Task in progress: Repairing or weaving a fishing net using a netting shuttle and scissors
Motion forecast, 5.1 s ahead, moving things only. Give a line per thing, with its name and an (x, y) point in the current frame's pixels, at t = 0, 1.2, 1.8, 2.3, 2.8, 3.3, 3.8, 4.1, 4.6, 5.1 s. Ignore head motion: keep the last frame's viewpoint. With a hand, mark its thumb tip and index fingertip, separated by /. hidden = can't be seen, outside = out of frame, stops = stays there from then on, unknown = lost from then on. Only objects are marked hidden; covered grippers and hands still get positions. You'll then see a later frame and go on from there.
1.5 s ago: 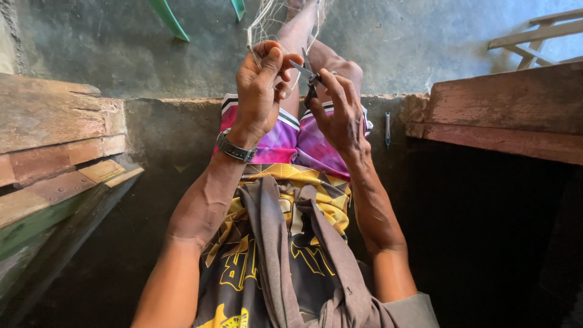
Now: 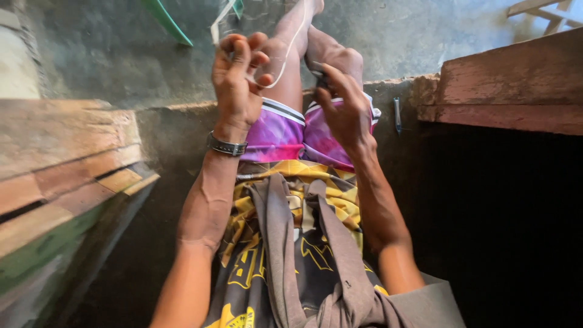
small black-handled scissors: (319, 75) (411, 148) hidden hidden hidden hidden hidden hidden (396, 172) (396, 172)
blue netting shuttle: (397, 116) (397, 116) (397, 116) (406, 104) (411, 109) (363, 87) (365, 111) (347, 131) (353, 135) (334, 132)
fishing net with white edge rope: (262, 27) outside (234, 12) outside outside outside (323, 9) (314, 46) (335, 49) (303, 39)
left hand: (243, 42)/(242, 39) (154, 34)/(162, 19) (158, 74)/(167, 64) (112, 56)/(122, 45) (203, 61)/(214, 49) (277, 94)/(289, 85) (273, 70)/(288, 79) (245, 74)/(260, 66) (276, 66)/(299, 50) (254, 45)/(259, 37)
right hand: (320, 89)/(324, 66) (413, 154)/(425, 148) (393, 124)/(395, 110) (388, 125)/(383, 121) (393, 125)/(391, 124) (387, 68)/(370, 69) (395, 77)/(386, 73) (381, 97)/(370, 90) (371, 101)/(363, 100) (345, 97)/(340, 103)

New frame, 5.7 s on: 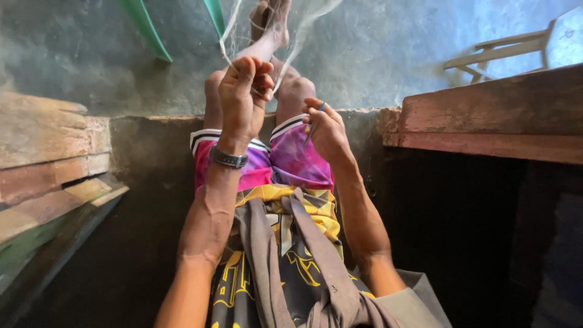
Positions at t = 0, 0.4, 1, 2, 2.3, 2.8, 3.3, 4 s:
blue netting shuttle: (315, 120) (333, 97) (334, 89) (371, 94) (386, 92) (400, 92) (327, 80) (362, 118)
fishing net with white edge rope: (261, 36) (244, 41) (286, 43) (267, 50) (274, 52) (274, 49) (290, 42) (291, 36)
left hand: (250, 62)/(262, 65) (255, 78)/(238, 78) (308, 94)/(291, 88) (276, 68)/(251, 78) (279, 69)/(258, 76) (280, 66)/(260, 72) (298, 78)/(276, 81) (304, 71)/(284, 74)
right hand: (310, 112)/(306, 101) (349, 76)/(318, 64) (346, 76)/(328, 60) (392, 91)/(384, 71) (408, 92)/(401, 72) (422, 94)/(416, 74) (323, 76)/(325, 73) (361, 127)/(363, 116)

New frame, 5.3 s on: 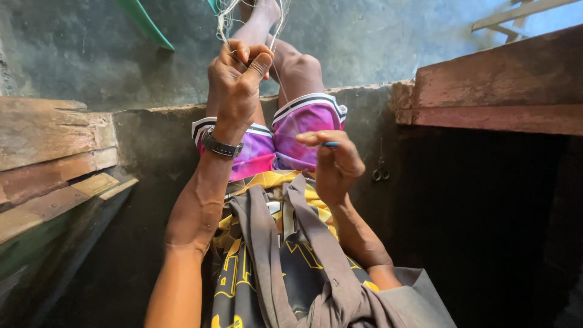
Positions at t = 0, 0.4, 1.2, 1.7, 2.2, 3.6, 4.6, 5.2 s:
blue netting shuttle: (332, 145) (281, 139) (284, 140) (234, 189) (283, 65) (291, 86) (328, 85) (405, 93)
fishing net with white edge rope: (251, 20) (259, 25) outside outside (253, 16) (244, 16) (238, 7) (229, 3)
left hand: (270, 53)/(250, 61) (255, 67)/(227, 66) (210, 42)/(181, 45) (273, 70)/(247, 65) (239, 57)/(229, 61) (240, 61)/(232, 62) (245, 60)/(237, 56) (248, 58)/(224, 59)
right hand: (322, 145)/(318, 136) (273, 141)/(272, 137) (281, 141)/(274, 129) (232, 190)/(220, 177) (287, 70)/(285, 60) (279, 80)/(279, 75) (324, 91)/(317, 78) (363, 70)/(370, 72)

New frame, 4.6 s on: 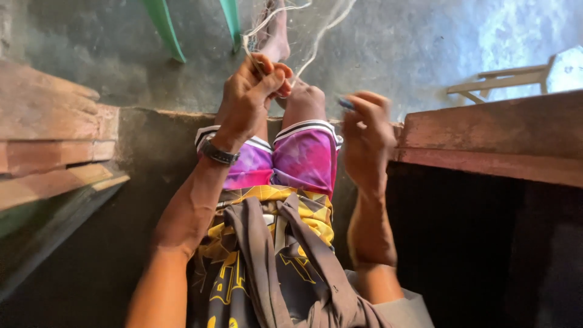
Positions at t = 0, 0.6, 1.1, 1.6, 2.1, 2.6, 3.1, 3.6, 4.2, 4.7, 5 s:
blue netting shuttle: (352, 107) (416, 120) (385, 128) (357, 106) (331, 126) (350, 102) (332, 56) (317, 75) (236, 179) (324, 99) (341, 97)
fishing net with white edge rope: (285, 32) (277, 28) (299, 31) (332, 44) (310, 57) (296, 30) (295, 23) (309, 23) (293, 34) (312, 38) (309, 41)
left hand: (280, 75)/(274, 71) (282, 74)/(263, 72) (255, 56)/(248, 65) (278, 55)/(300, 54) (267, 56)/(272, 51) (285, 64)/(269, 64) (300, 78)/(282, 81) (302, 87)/(283, 88) (292, 79)/(269, 80) (285, 83)/(269, 81) (291, 82)/(275, 88)
right hand: (348, 110)/(342, 99) (384, 98)/(389, 100) (363, 122)/(364, 111) (348, 92)/(347, 93) (321, 113)/(321, 117) (360, 91)/(341, 89) (330, 52)/(337, 49) (303, 83)/(307, 68) (202, 148)/(188, 144) (320, 93)/(322, 86) (335, 95)/(340, 73)

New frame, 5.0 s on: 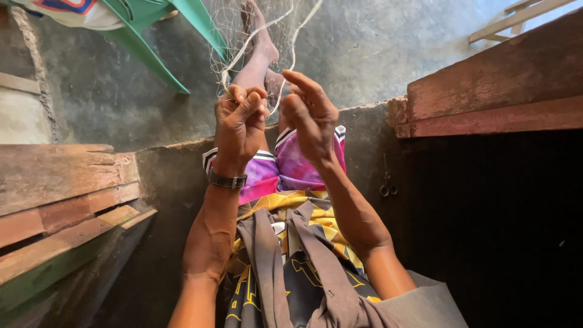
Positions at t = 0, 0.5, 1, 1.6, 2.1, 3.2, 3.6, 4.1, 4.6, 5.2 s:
blue netting shuttle: (299, 98) (319, 122) (293, 182) (290, 197) (407, 165) (326, 197) (301, 198) (284, 94) (260, 92) (320, 148)
fishing net with white edge rope: (260, 50) (245, 55) (241, 62) (253, 67) (243, 61) (229, 66) (225, 67) (240, 60) (254, 52) (241, 56)
left hand: (255, 95)/(241, 104) (241, 83)/(234, 98) (239, 96)/(232, 116) (266, 126)/(246, 121) (266, 112)/(243, 117) (250, 102)/(229, 109) (256, 95)/(236, 110) (255, 84)/(238, 100) (266, 91)/(251, 99) (264, 93)/(238, 98)
right hand: (292, 98)/(290, 74) (308, 131)/(310, 109) (271, 173)/(269, 168) (268, 188)/(265, 183) (376, 142)/(369, 142) (283, 188)/(285, 183) (270, 219)/(265, 170) (278, 90)/(286, 90) (260, 90)/(259, 79) (307, 152)/(307, 136)

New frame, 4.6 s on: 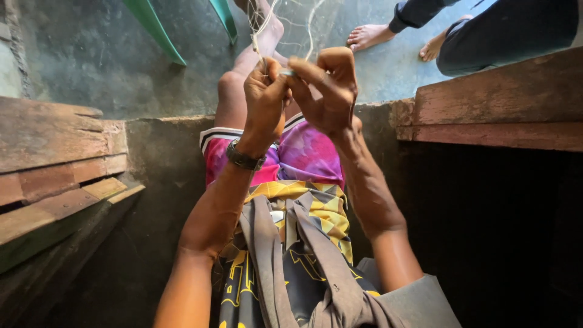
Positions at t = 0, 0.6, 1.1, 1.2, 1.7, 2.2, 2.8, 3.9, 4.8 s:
blue netting shuttle: (293, 74) (335, 140) (291, 183) (291, 179) (293, 136) (297, 82) (305, 88) (283, 105) (301, 83)
fishing net with white edge rope: (284, 29) (271, 32) (271, 45) (268, 48) (266, 43) (267, 48) (268, 50) (277, 47) (274, 48)
left hand: (290, 74)/(274, 80) (288, 76)/(262, 77) (281, 88)/(251, 90) (273, 84)/(249, 93) (264, 78)/(246, 87) (265, 81)/(251, 91) (267, 82)/(254, 92) (271, 85)/(255, 91) (280, 92)/(259, 91)
right hand: (292, 72)/(296, 59) (321, 143)/(323, 127) (273, 177)/(272, 169) (271, 173)/(271, 165) (273, 155)/(269, 135) (295, 80)/(300, 75) (300, 77)/(307, 66) (273, 107)/(296, 98) (303, 85)/(301, 76)

